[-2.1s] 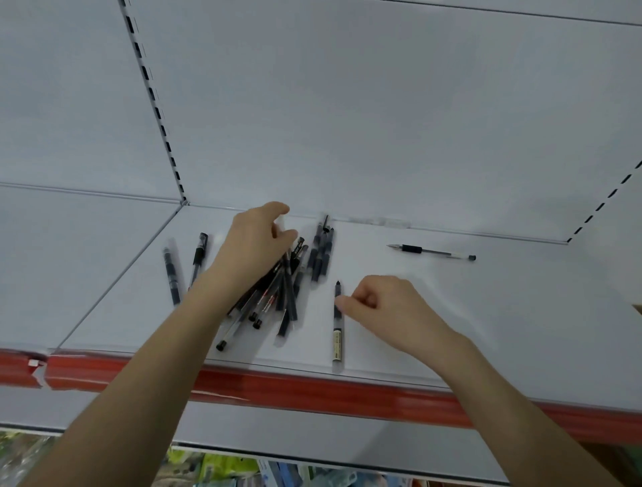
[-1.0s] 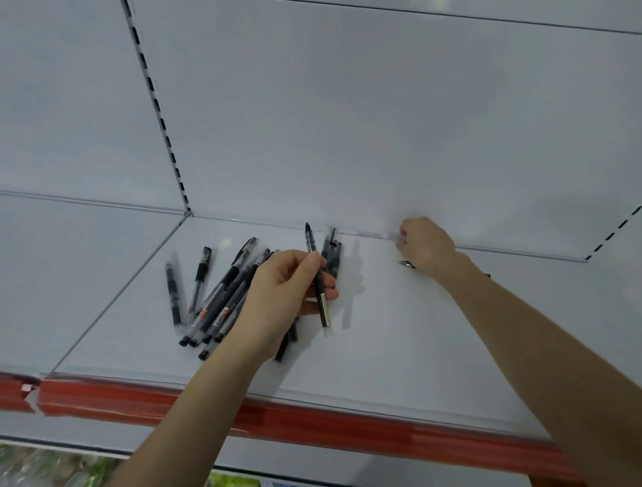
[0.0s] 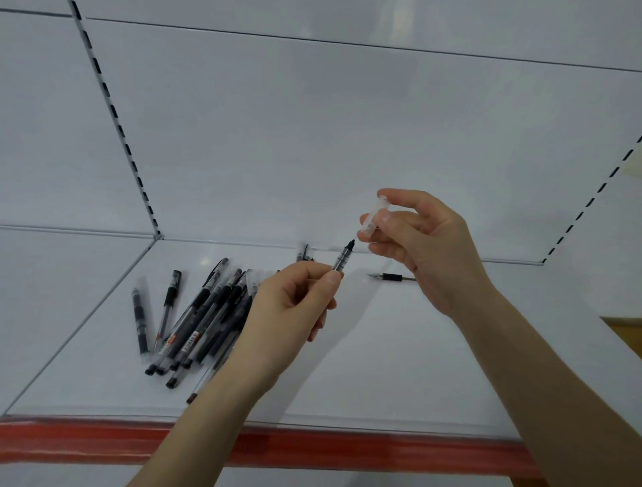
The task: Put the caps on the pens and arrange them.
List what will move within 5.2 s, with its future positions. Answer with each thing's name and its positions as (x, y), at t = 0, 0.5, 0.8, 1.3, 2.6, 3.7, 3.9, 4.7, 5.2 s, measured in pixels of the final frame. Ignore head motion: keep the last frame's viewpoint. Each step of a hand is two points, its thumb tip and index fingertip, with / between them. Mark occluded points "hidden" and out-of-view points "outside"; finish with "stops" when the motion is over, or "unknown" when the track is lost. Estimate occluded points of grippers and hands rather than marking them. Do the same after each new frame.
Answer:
gray rollerball pen: (337, 267) (330, 278) (322, 283) (278, 294) hidden hidden hidden hidden hidden
translucent pen cap: (374, 218) (354, 236) (341, 243) hidden hidden hidden hidden hidden hidden
clear gel pen with black grip: (399, 278) (399, 278) (406, 279) (411, 279) (259, 287) (309, 284) (310, 288) (264, 297) (260, 303)
pen cap with black clip: hidden hidden hidden hidden (304, 251) (352, 245) (361, 249) (297, 266) (279, 280)
gray rollerball pen: hidden hidden hidden hidden hidden (327, 298) (327, 298) (327, 298) (338, 292)
left hand: (334, 272)/(344, 281) (328, 290)/(341, 277) (317, 290)/(330, 277) (275, 295)/(268, 294) (258, 296)/(263, 301) (300, 295)/(316, 291) (300, 299)/(315, 294) (259, 296)/(263, 292) (243, 312)/(248, 289)
right hand: (376, 211)/(376, 192) (359, 230)/(353, 214) (347, 237)/(342, 223) (408, 281)/(405, 270) (303, 247)/(320, 257) (364, 229)/(357, 220) (370, 230)/(360, 222) (347, 267)/(342, 271) (337, 291)/(335, 283)

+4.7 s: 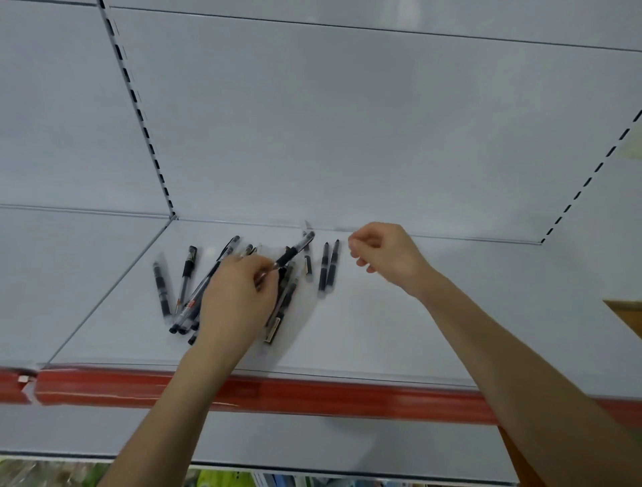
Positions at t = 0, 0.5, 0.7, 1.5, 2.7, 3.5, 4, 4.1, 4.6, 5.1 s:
clear gel pen with black grip: (275, 266) (271, 273) (272, 271) (325, 323) stops
pen cap with black clip: (305, 240) (288, 254) (288, 254) (351, 287) stops
gray rollerball pen: (333, 265) (343, 263) (346, 252) (298, 265) (319, 233) (309, 271) hidden hidden hidden hidden
translucent pen cap: hidden hidden hidden (364, 230) (341, 207) (327, 250) hidden hidden hidden hidden
left hand: (270, 265)/(273, 262) (255, 281)/(259, 261) (271, 267)/(273, 260) (302, 253)/(303, 261) (322, 249)/(326, 245) (312, 277)/(311, 280) (301, 299)/(282, 296) (301, 295)/(280, 297) (313, 255)/(306, 246) (306, 269)/(314, 254)
right hand: (351, 241)/(347, 245) (342, 266)/(340, 259) (345, 259)/(344, 249) (367, 225)/(369, 225) (344, 204)/(337, 190) (335, 229)/(330, 225) (303, 245)/(326, 253) (306, 251)/(324, 243) (304, 241)/(303, 238) (326, 191)/(320, 196)

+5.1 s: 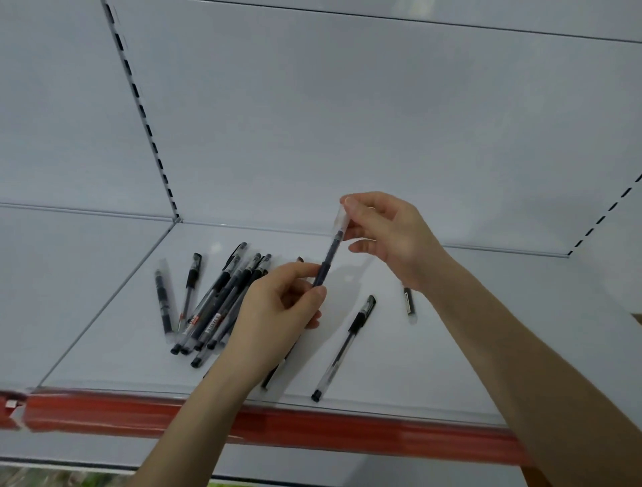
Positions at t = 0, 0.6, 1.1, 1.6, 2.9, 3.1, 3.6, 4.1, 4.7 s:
gray rollerball pen: (323, 271) (325, 266) (330, 271) (331, 275) (316, 318) (319, 313) hidden hidden (307, 343)
translucent pen cap: (341, 220) (361, 215) (370, 213) (365, 229) (330, 295) (330, 294) hidden hidden hidden
gray rollerball pen: (409, 300) (409, 300) (409, 300) (409, 300) (409, 300) (409, 300) (423, 298) (417, 247) (336, 267)
translucent pen cap: hidden hidden hidden hidden (355, 238) (363, 239) (486, 248) (479, 228) (393, 207)
left hand: (321, 287)/(330, 271) (324, 276)/(334, 263) (323, 280)/(343, 276) (332, 281)/(346, 279) (319, 311)/(308, 309) (329, 305)/(316, 306) (420, 277)/(398, 274) (388, 250)/(386, 254) (329, 272)/(325, 279)
right hand: (345, 201)/(338, 206) (368, 196)/(361, 196) (380, 198)/(369, 190) (371, 218)/(364, 209) (358, 234)/(361, 230) (370, 234)/(371, 232) (484, 243)/(479, 245) (477, 229)/(481, 211) (402, 192)/(398, 179)

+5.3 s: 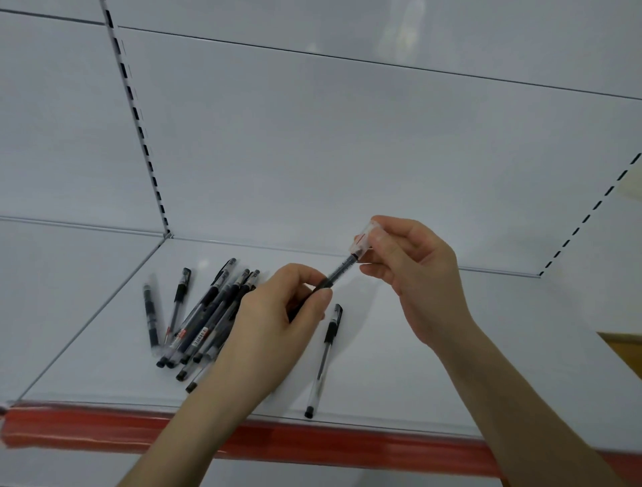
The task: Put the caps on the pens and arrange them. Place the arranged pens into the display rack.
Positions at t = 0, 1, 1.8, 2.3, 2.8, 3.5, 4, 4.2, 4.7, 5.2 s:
clear gel pen with black grip: (324, 360) (322, 361) (371, 342) (283, 290) hidden outside outside outside outside outside
pen cap with black clip: (336, 314) (334, 316) (355, 298) (300, 218) outside outside outside outside outside outside
gray rollerball pen: (323, 285) (269, 329) hidden hidden hidden hidden hidden hidden hidden hidden
bunch of capped gray pens: hidden hidden (298, 314) (229, 297) outside hidden hidden outside outside outside
left hand: (328, 289)/(330, 289) (290, 346)/(255, 337) (290, 318)/(277, 326) (261, 310)/(277, 309) outside unknown
right hand: (370, 232)/(365, 223) (316, 338)/(355, 350) (362, 319)/(373, 333) (295, 262)/(279, 268) outside outside outside outside outside outside

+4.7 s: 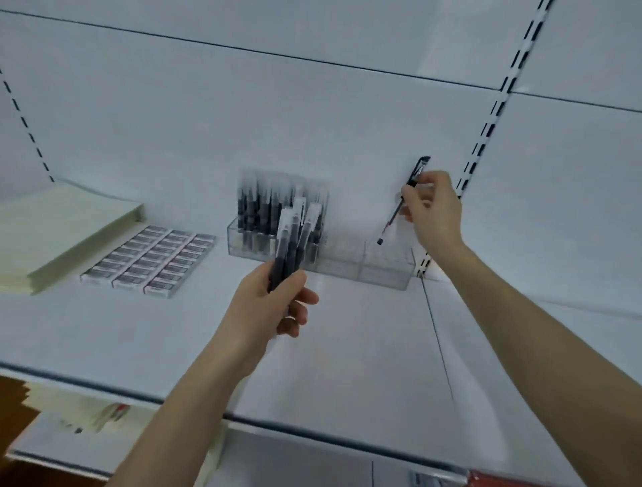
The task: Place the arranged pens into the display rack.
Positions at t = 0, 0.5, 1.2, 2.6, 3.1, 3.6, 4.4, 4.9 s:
clear gel pen with black grip: (403, 201) (377, 216) (381, 211) stops
pen cap with black clip: (419, 168) (387, 191) stops
bunch of capped gray pens: (288, 256) (282, 250) (323, 248) (281, 259) (278, 259) (313, 253) (293, 256) hidden
capped gray rollerball pen: hidden hidden (345, 237) (333, 216) stops
capped gray rollerball pen: hidden hidden hidden (368, 187) (342, 218) (347, 207) stops
capped gray rollerball pen: hidden hidden hidden hidden hidden (328, 247) (351, 223) (353, 220)
capped gray rollerball pen: hidden hidden hidden hidden (271, 255) (307, 251) (294, 251) (362, 223)
left hand: (303, 271)/(307, 277) (298, 265)/(303, 268) (337, 265)/(345, 259) (293, 264)/(305, 271) (279, 271)/(290, 279) (312, 264)/(330, 268) (290, 270)/(302, 266) (316, 295)/(312, 275)
right hand: (407, 184)/(415, 178) (377, 208)/(384, 204) (353, 213)/(348, 218) (377, 169)/(379, 168) (343, 205)/(344, 208) (338, 220)/(339, 223) (353, 202)/(363, 201) (387, 184)/(387, 184)

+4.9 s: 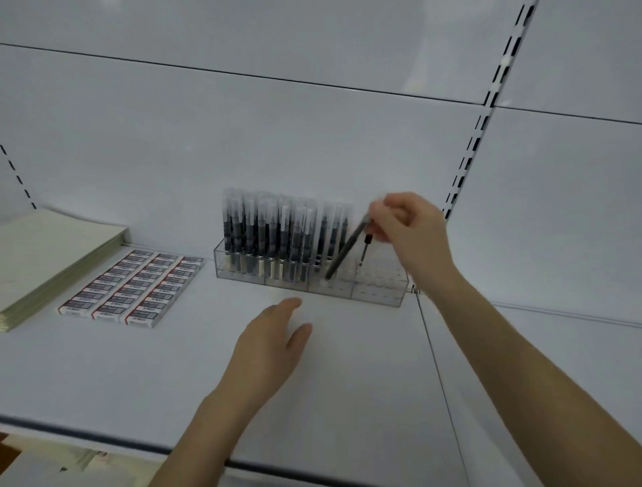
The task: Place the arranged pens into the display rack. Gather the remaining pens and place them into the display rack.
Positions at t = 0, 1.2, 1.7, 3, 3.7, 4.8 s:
left hand: (306, 319)/(301, 298) (297, 346)/(285, 344) (298, 340)/(289, 331) outside outside outside
right hand: (373, 203)/(374, 202) (361, 210)/(363, 218) (360, 234)/(362, 236) unknown

